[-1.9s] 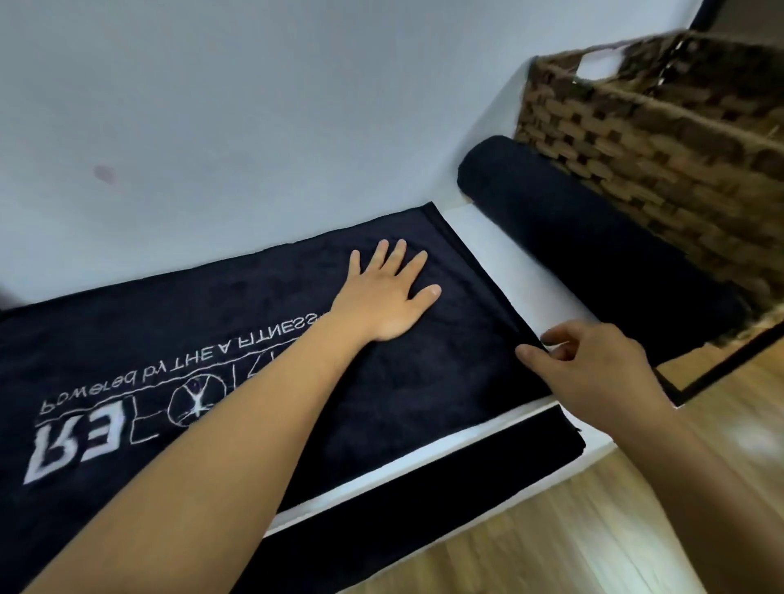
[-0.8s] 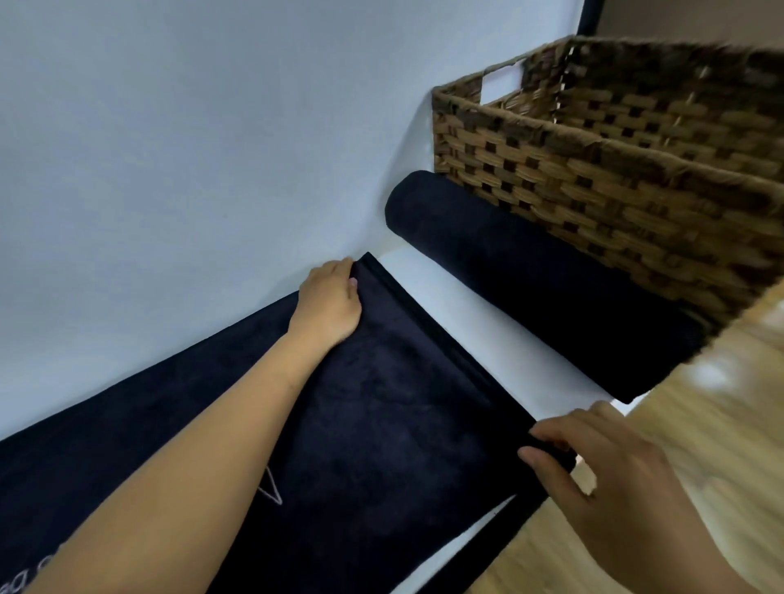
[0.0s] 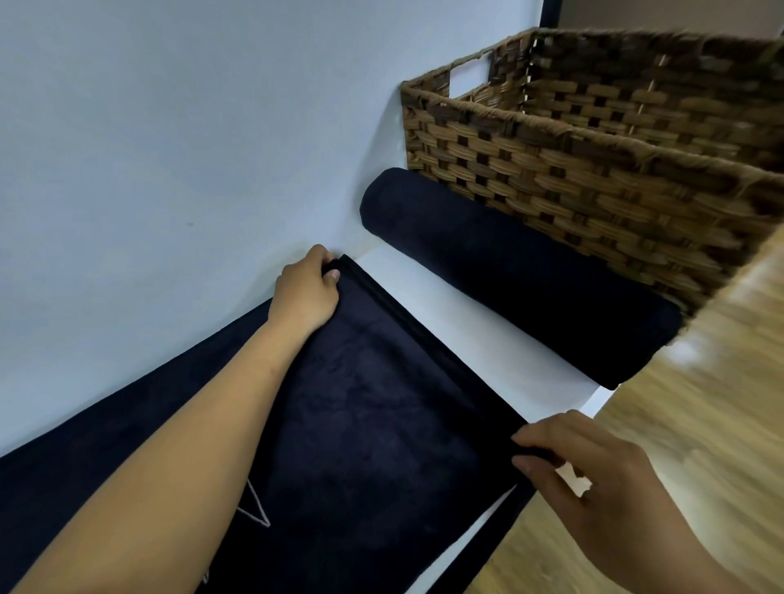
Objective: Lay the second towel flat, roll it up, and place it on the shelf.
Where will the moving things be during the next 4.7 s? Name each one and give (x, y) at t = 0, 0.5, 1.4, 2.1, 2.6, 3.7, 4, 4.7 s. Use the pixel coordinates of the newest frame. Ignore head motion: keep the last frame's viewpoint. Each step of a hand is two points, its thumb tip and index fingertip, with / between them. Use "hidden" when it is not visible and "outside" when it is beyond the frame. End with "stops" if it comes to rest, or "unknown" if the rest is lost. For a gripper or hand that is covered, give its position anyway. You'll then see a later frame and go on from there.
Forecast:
navy towel with white logo: (294, 441) (292, 444) (295, 460) (300, 470) (297, 464) (284, 474) (282, 476) (273, 462)
left hand: (331, 268)/(332, 265) (327, 263)/(333, 257) (372, 312)/(359, 279) (355, 292)/(354, 275) (352, 293)/(353, 285) (330, 273)/(331, 270) (322, 270)/(321, 266) (326, 274)/(353, 268)
right hand: (520, 460)/(507, 443) (523, 442)/(520, 449) (507, 426)/(503, 402) (512, 441)/(509, 437) (519, 447)/(533, 426) (523, 465)/(503, 447) (518, 473)/(496, 464) (482, 510)/(513, 468)

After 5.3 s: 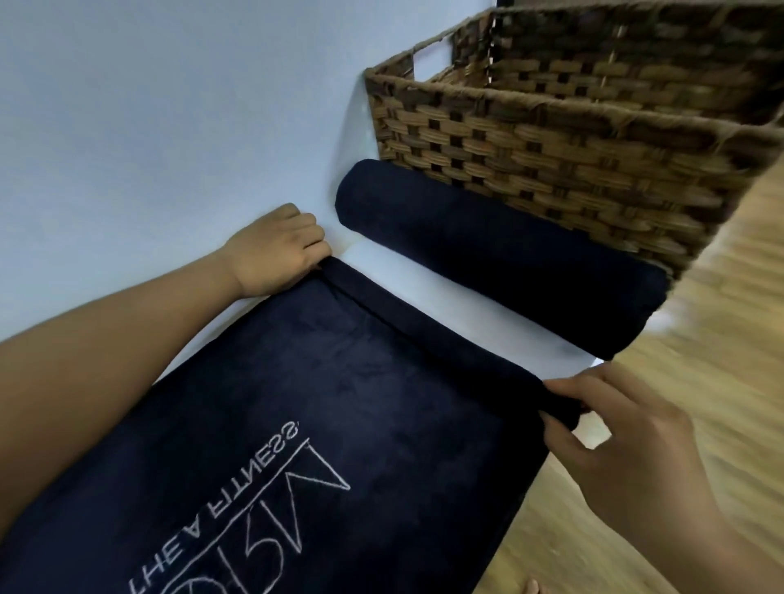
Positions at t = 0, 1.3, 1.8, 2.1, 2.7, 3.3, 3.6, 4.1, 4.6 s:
navy towel with white logo: (300, 441) (293, 464) (325, 450) (298, 457) (299, 458) (319, 458) (299, 468) (288, 486) (309, 471)
left hand: (312, 252)/(303, 255) (303, 289)/(334, 285) (294, 274)/(311, 268) (294, 290)/(309, 278) (316, 290)/(356, 276) (300, 274)/(328, 267) (283, 302)/(301, 284) (303, 309)/(309, 289) (323, 297)/(351, 273)
right hand: (552, 412)/(544, 393) (513, 447)/(518, 424) (550, 402)/(544, 393) (544, 417)/(520, 417) (510, 426)/(526, 406) (522, 412)/(538, 388) (535, 422)/(519, 420) (489, 443)/(496, 358) (496, 413)/(515, 387)

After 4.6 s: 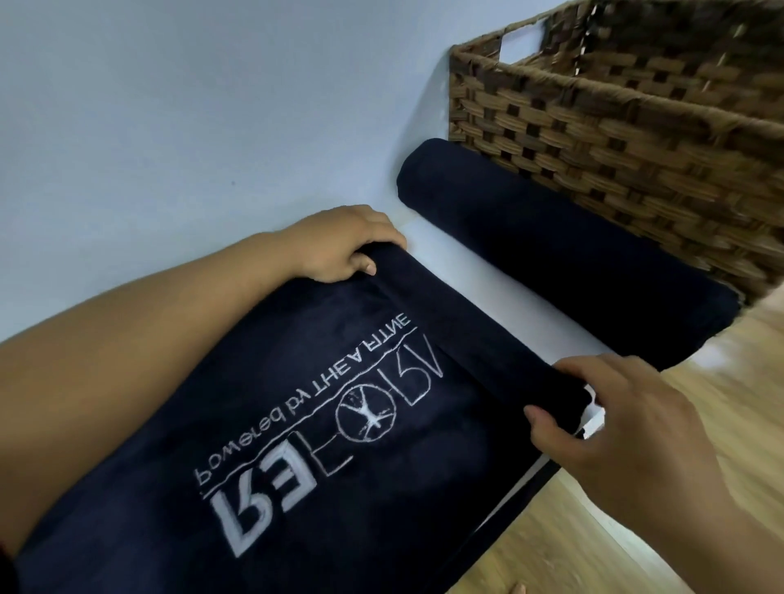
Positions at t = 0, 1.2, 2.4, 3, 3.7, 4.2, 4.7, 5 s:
navy towel with white logo: (337, 423) (313, 447) (357, 410) (332, 420) (395, 386) (373, 395) (417, 342) (395, 352)
left hand: (372, 267)/(403, 249) (353, 277)/(398, 264) (423, 249)/(407, 273) (341, 328)/(365, 289) (409, 243)/(426, 247) (338, 306)/(359, 277) (421, 236)/(440, 244) (352, 298)/(382, 262)
right hand: (528, 403)/(551, 383) (491, 424)/(509, 383) (494, 415)/(498, 343) (443, 447)/(453, 349) (497, 391)/(489, 324) (440, 443)/(458, 323) (501, 383)/(499, 294) (459, 437)/(453, 357)

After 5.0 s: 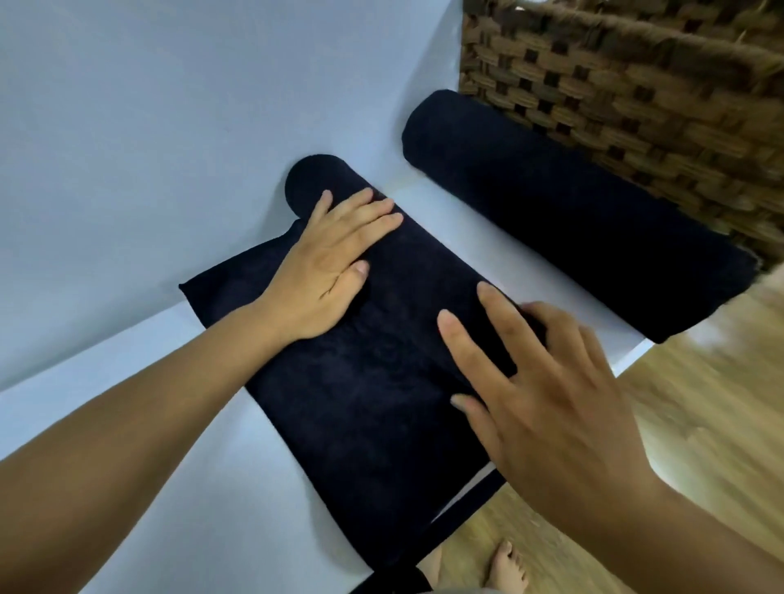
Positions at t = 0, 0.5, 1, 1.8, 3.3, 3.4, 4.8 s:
navy towel with white logo: (398, 312) (421, 311) (425, 295) (440, 271) (485, 239) (483, 240) (532, 246)
left hand: (355, 258)/(387, 221) (395, 210)/(426, 202) (355, 270)/(390, 226) (403, 200)/(437, 184) (444, 182)/(464, 140) (439, 186)/(462, 148) (598, 315)/(574, 266)
right hand: (462, 397)/(459, 318) (473, 391)/(485, 268) (483, 375)/(481, 280) (491, 362)/(469, 304) (568, 348)/(532, 271) (561, 351)/(531, 271) (620, 477)/(597, 424)

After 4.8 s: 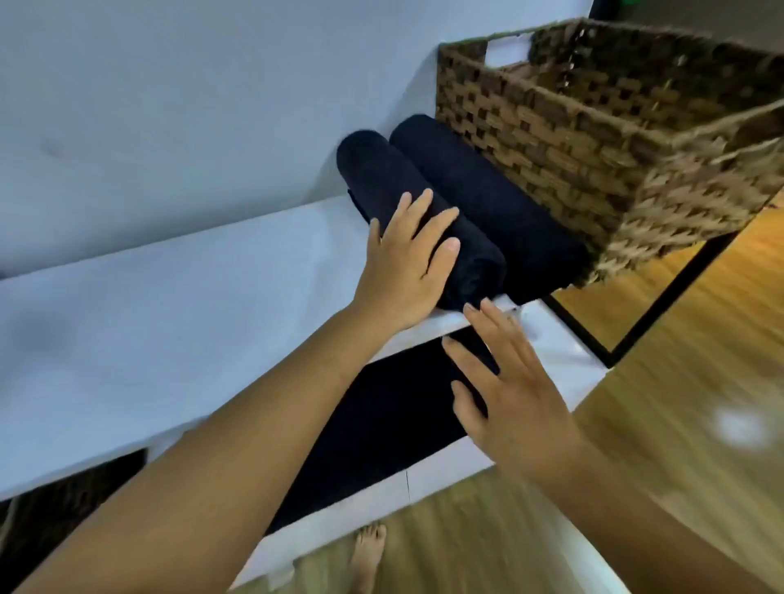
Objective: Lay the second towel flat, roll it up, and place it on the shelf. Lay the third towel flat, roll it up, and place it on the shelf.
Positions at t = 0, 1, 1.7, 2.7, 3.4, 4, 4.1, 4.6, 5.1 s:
navy towel: (380, 423) (380, 423) (327, 433) (328, 438) (313, 441) (321, 446) (319, 448) (303, 453) (322, 437)
left hand: (445, 254)/(447, 227) (351, 499)/(355, 496) (350, 481)/(354, 487) (327, 491)/(330, 493) (219, 520)/(226, 523) (200, 559)/(201, 564) (190, 564)/(189, 565) (168, 533)/(158, 547) (183, 558)/(186, 560)
right hand: (459, 388)/(453, 349) (391, 474)/(390, 474) (397, 459)/(399, 463) (400, 457)/(404, 461) (433, 415)/(433, 416) (466, 411)/(463, 416) (456, 424)/(455, 432) (341, 447)/(338, 453) (479, 389)/(481, 385)

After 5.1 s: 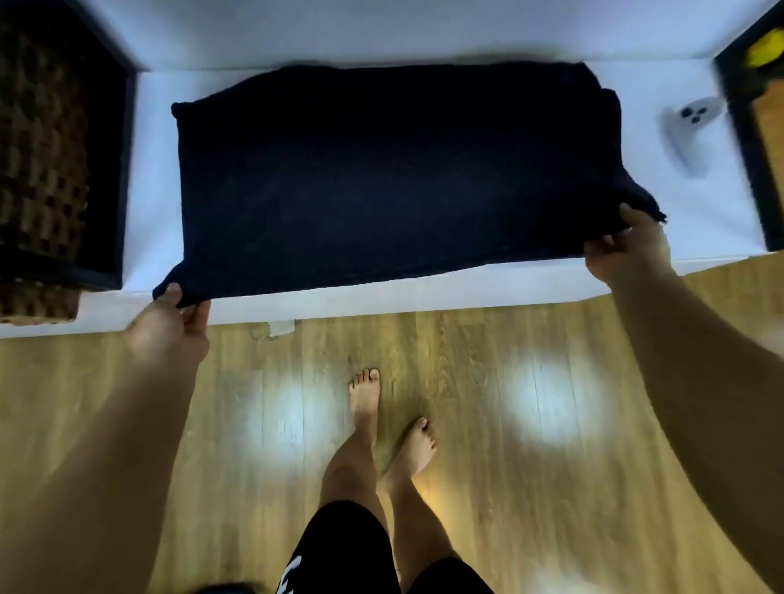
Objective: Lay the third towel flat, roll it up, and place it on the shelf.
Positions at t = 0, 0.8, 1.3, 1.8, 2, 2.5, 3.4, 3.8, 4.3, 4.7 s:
navy towel: (404, 178) (394, 201) (372, 118) (389, 401) (324, 592) hidden outside outside outside outside
left hand: (176, 283)/(180, 286) (139, 284)/(140, 285) outside unknown
right hand: (612, 211)/(610, 208) (618, 243)/(615, 250) outside outside unknown

